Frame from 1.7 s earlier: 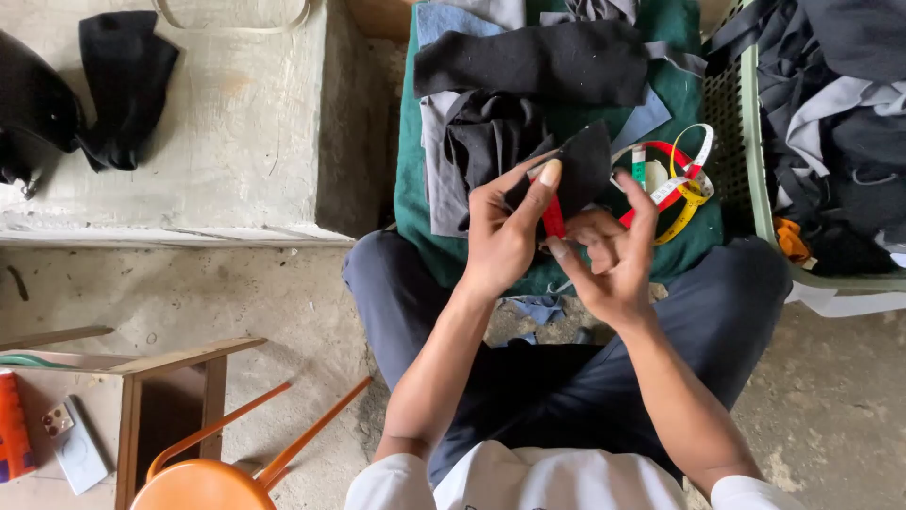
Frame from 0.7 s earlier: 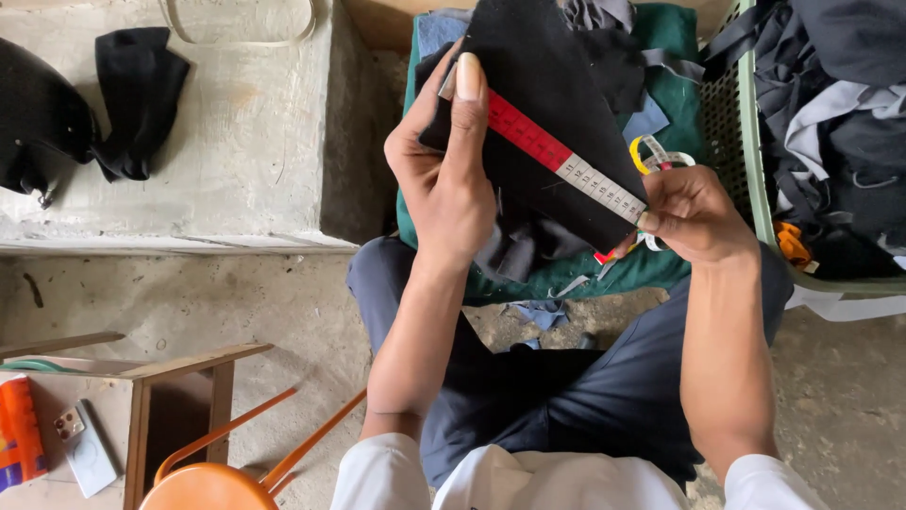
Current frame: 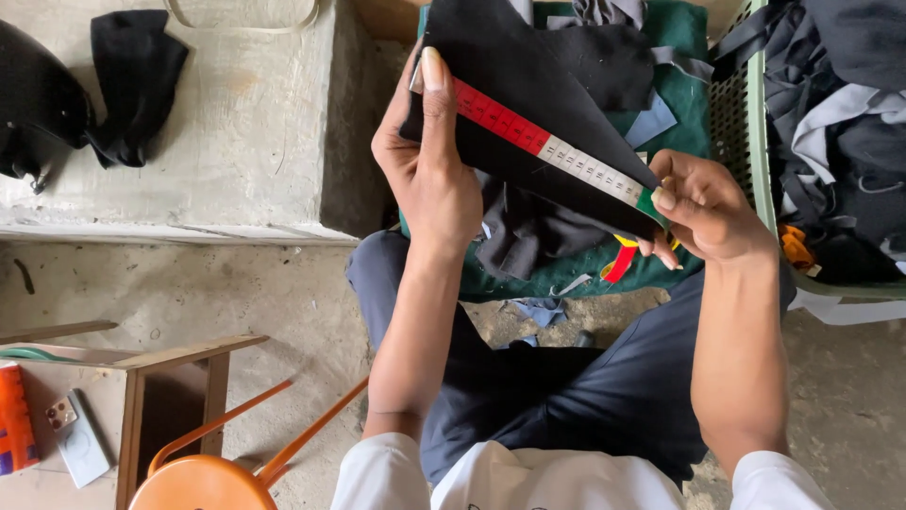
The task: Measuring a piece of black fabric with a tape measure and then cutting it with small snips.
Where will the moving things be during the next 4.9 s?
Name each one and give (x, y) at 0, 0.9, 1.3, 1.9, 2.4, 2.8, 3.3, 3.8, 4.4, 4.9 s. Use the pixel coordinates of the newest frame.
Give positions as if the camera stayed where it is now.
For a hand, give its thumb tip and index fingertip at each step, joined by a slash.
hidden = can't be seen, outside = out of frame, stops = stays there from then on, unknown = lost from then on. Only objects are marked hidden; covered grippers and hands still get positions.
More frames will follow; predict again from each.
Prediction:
black fabric strip: (531, 113) (514, 147) (515, 155) (520, 173) (526, 178) stops
multicolored tape measure: (630, 201) (619, 185) (614, 186) (603, 190) (604, 194) stops
left hand: (436, 83)/(432, 39) (386, 152)/(399, 134) (388, 163)/(404, 149) (411, 180)/(426, 197) (433, 190)/(419, 189) (437, 187)/(416, 190) (432, 184)/(419, 188) (421, 187)/(417, 187) (440, 201)/(439, 197) (442, 202)/(436, 195)
right hand: (659, 196)/(652, 200) (639, 172)/(646, 168) (635, 174)/(638, 166) (607, 178)/(616, 180) (611, 184)/(617, 183) (611, 182)/(614, 182) (615, 182)/(614, 184) (613, 184)/(616, 176) stops

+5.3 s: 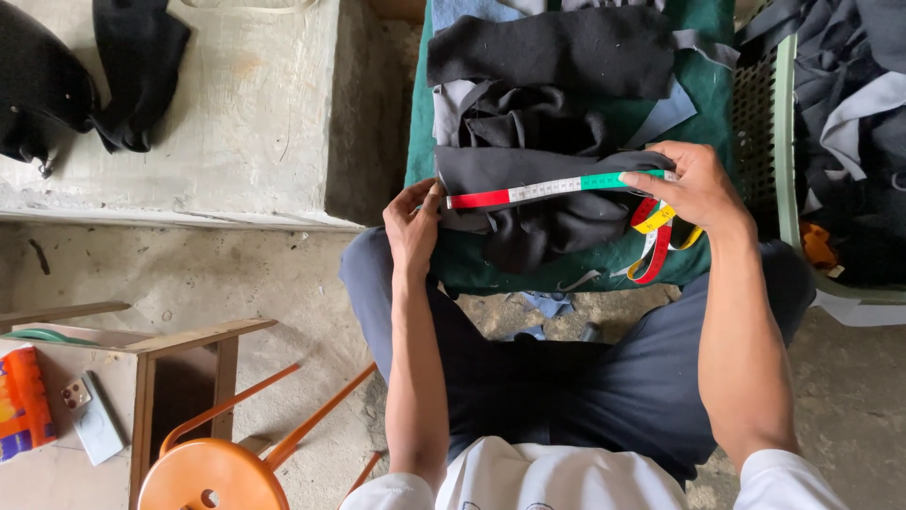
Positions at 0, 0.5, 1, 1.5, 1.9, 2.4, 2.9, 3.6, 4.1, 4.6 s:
black fabric strip: (541, 169) (539, 167) (538, 166) (541, 166) (541, 166) (540, 166) (540, 168) (565, 165) (569, 161) (566, 152)
multicolored tape measure: (623, 187) (625, 184) (627, 183) (630, 183) (629, 185) (628, 186) (627, 188) (635, 192) (638, 192) (648, 189)
left hand: (436, 185)/(438, 181) (452, 175)/(448, 174) (438, 175)/(438, 179) (472, 200)/(450, 178) (463, 195)/(444, 182) (463, 188)/(441, 182) (455, 190)/(439, 182) (558, 170)/(570, 129) (550, 177)/(570, 136) (558, 171)/(577, 129)
right hand: (626, 179)/(628, 165) (632, 168)/(629, 168) (637, 161)/(635, 158) (638, 162)/(635, 159) (637, 163)/(636, 160) (635, 167)/(635, 158) (634, 171)/(633, 157) (633, 170)/(629, 159) (632, 169)/(628, 159) (647, 157)/(648, 144)

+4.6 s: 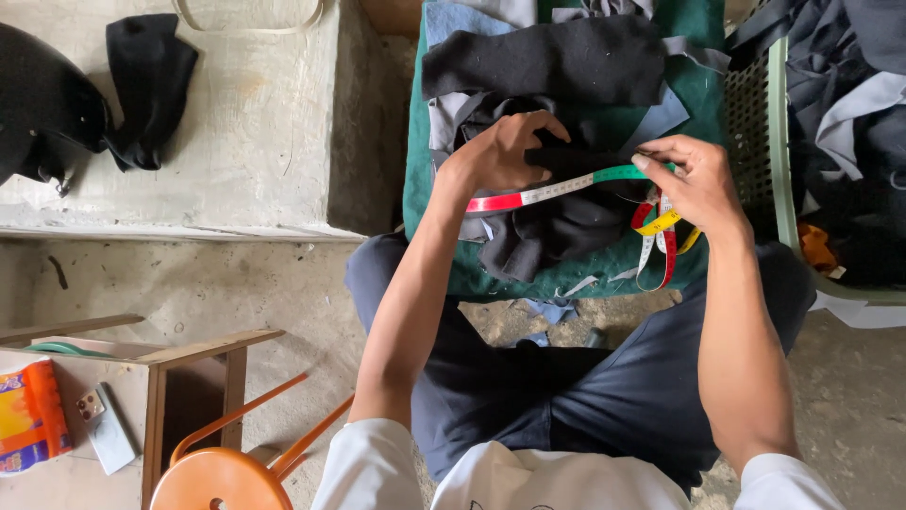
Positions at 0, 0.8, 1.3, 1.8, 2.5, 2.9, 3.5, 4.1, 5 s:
black fabric strip: (555, 159) (514, 119) (525, 77) (513, 56) (531, 66) (567, 80) (579, 78) (590, 98) (587, 99)
small metal snips: hidden hidden hidden (619, 153) (716, 20) (671, 74) (677, 81) (700, 76) (697, 78)
left hand: (548, 177)/(565, 136) (520, 112)/(502, 74) (517, 53)/(502, 22) (498, 19)/outside (533, 56)/(533, 30) (571, 64)/(572, 34) (581, 72)/(577, 10) (581, 69)/(581, 79) (613, 103)/(624, 91)
right hand: (637, 161)/(639, 148) (664, 112)/(668, 111) (615, 126)/(611, 130) (603, 164)/(624, 152) (700, 22)/(724, 25) (609, 84)/(617, 54) (614, 66)/(613, 58) (657, 89)/(640, 62) (635, 85)/(638, 73)

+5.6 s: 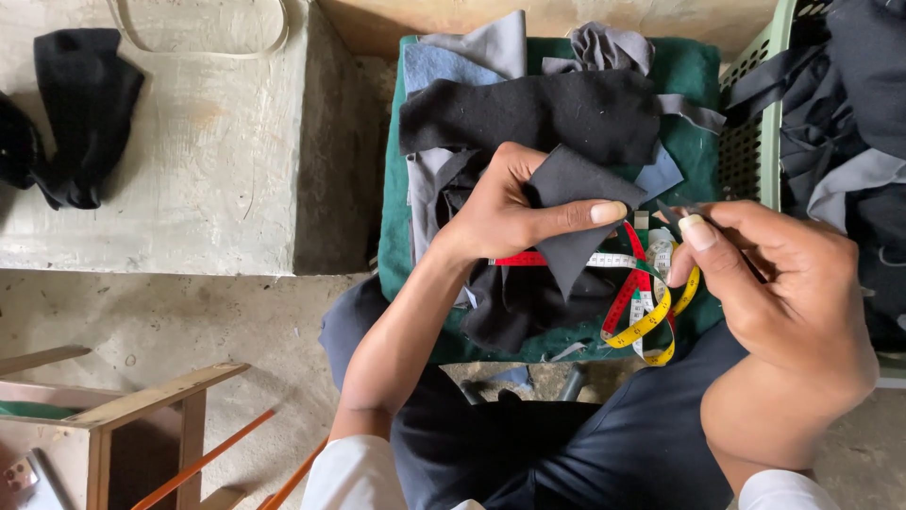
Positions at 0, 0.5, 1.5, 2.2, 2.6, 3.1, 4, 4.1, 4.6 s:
black fabric strip: (578, 201) (565, 206) (546, 218) (542, 222) (540, 224) (542, 224) (543, 224) (543, 223) (545, 215)
small metal snips: (689, 231) (675, 244) (651, 245) (634, 257) (633, 259) (637, 260) stops
left hand: (613, 213)/(597, 227) (609, 228)/(621, 211) (595, 240)/(606, 223) (584, 252)/(596, 231) (580, 256)/(595, 236) (581, 256)/(598, 233) (584, 258)/(596, 238) (583, 255)/(596, 235) (588, 233)/(601, 227)
right hand: (691, 224)/(679, 255) (689, 227)/(705, 288) (654, 234)/(692, 297) (641, 249)/(698, 311) (638, 254)/(660, 307) (647, 252)/(691, 308) (643, 247)/(692, 310) (647, 247)/(689, 310) (653, 245)/(639, 283)

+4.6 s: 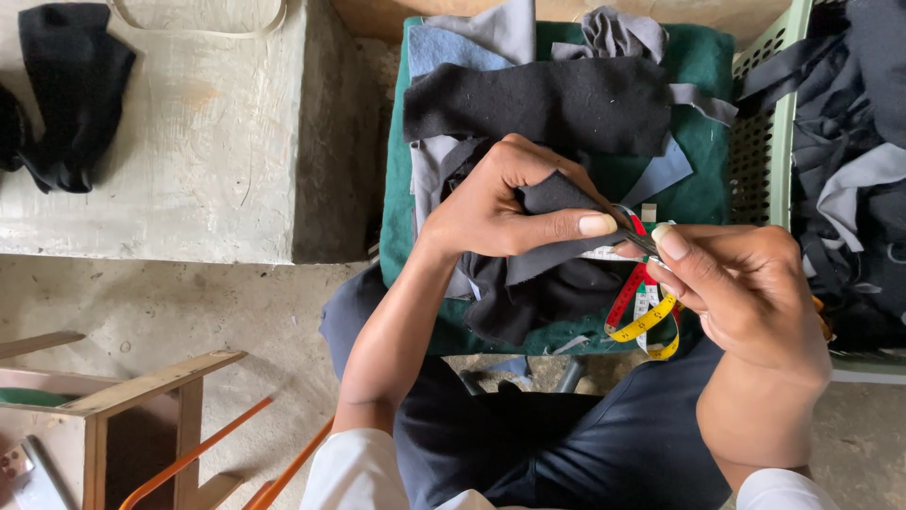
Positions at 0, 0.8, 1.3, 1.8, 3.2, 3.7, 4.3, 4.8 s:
black fabric strip: (561, 208) (585, 219) (605, 221) (614, 226) (605, 217) (614, 224) (602, 232) (584, 233)
small metal snips: (651, 248) (724, 231) (739, 258) (754, 249) (722, 291) (723, 291) (720, 289) (685, 288)
left hand: (606, 227)/(618, 221) (620, 230)/(652, 197) (613, 174)/(631, 169) (623, 182)/(629, 168) (635, 240)/(631, 214) (645, 257)/(644, 220) (642, 270)/(651, 242) (627, 259)/(654, 191)
right hand: (668, 240)/(650, 278) (642, 222)/(655, 222) (659, 221)/(667, 231) (670, 210)/(673, 240) (704, 265)/(693, 293) (701, 266)/(691, 290) (692, 265)/(683, 289) (700, 270)/(710, 333)

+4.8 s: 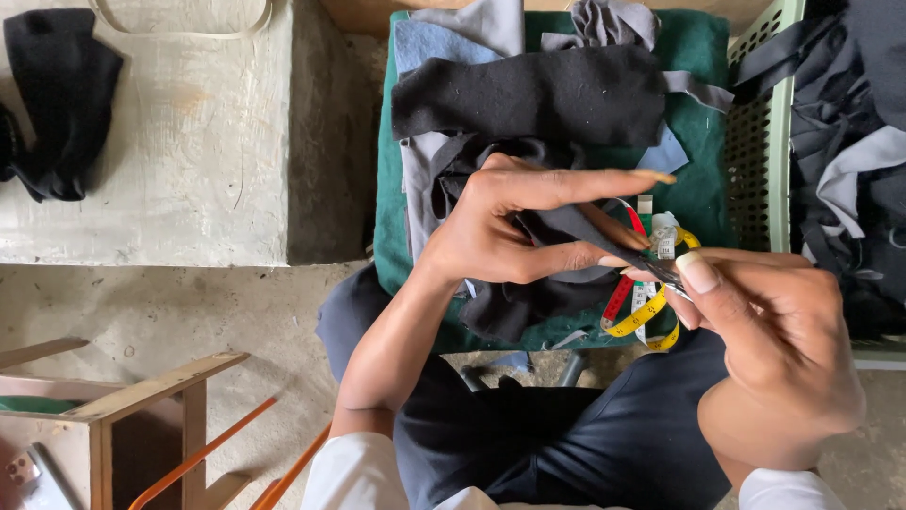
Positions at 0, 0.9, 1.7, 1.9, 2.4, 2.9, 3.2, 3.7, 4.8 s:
black fabric strip: (573, 229) (564, 240) stops
small metal snips: (679, 282) (657, 281) (652, 276) (644, 275) (640, 273) (635, 274) (639, 274) (636, 268) (641, 265)
left hand: (618, 255)/(644, 184) (614, 264)/(650, 181) (607, 259)/(639, 226) (606, 262)/(641, 190) (604, 263)/(637, 192) (600, 263)/(642, 200) (604, 269)/(642, 192) (604, 268)/(640, 198) (604, 262)/(623, 257)
right hand: (693, 264)/(705, 328) (662, 271)/(748, 330) (662, 271)/(735, 327) (656, 269)/(729, 322) (652, 266)/(724, 315) (642, 269)/(702, 324) (647, 268)/(702, 319) (642, 266)/(665, 311) (649, 262)/(665, 309)

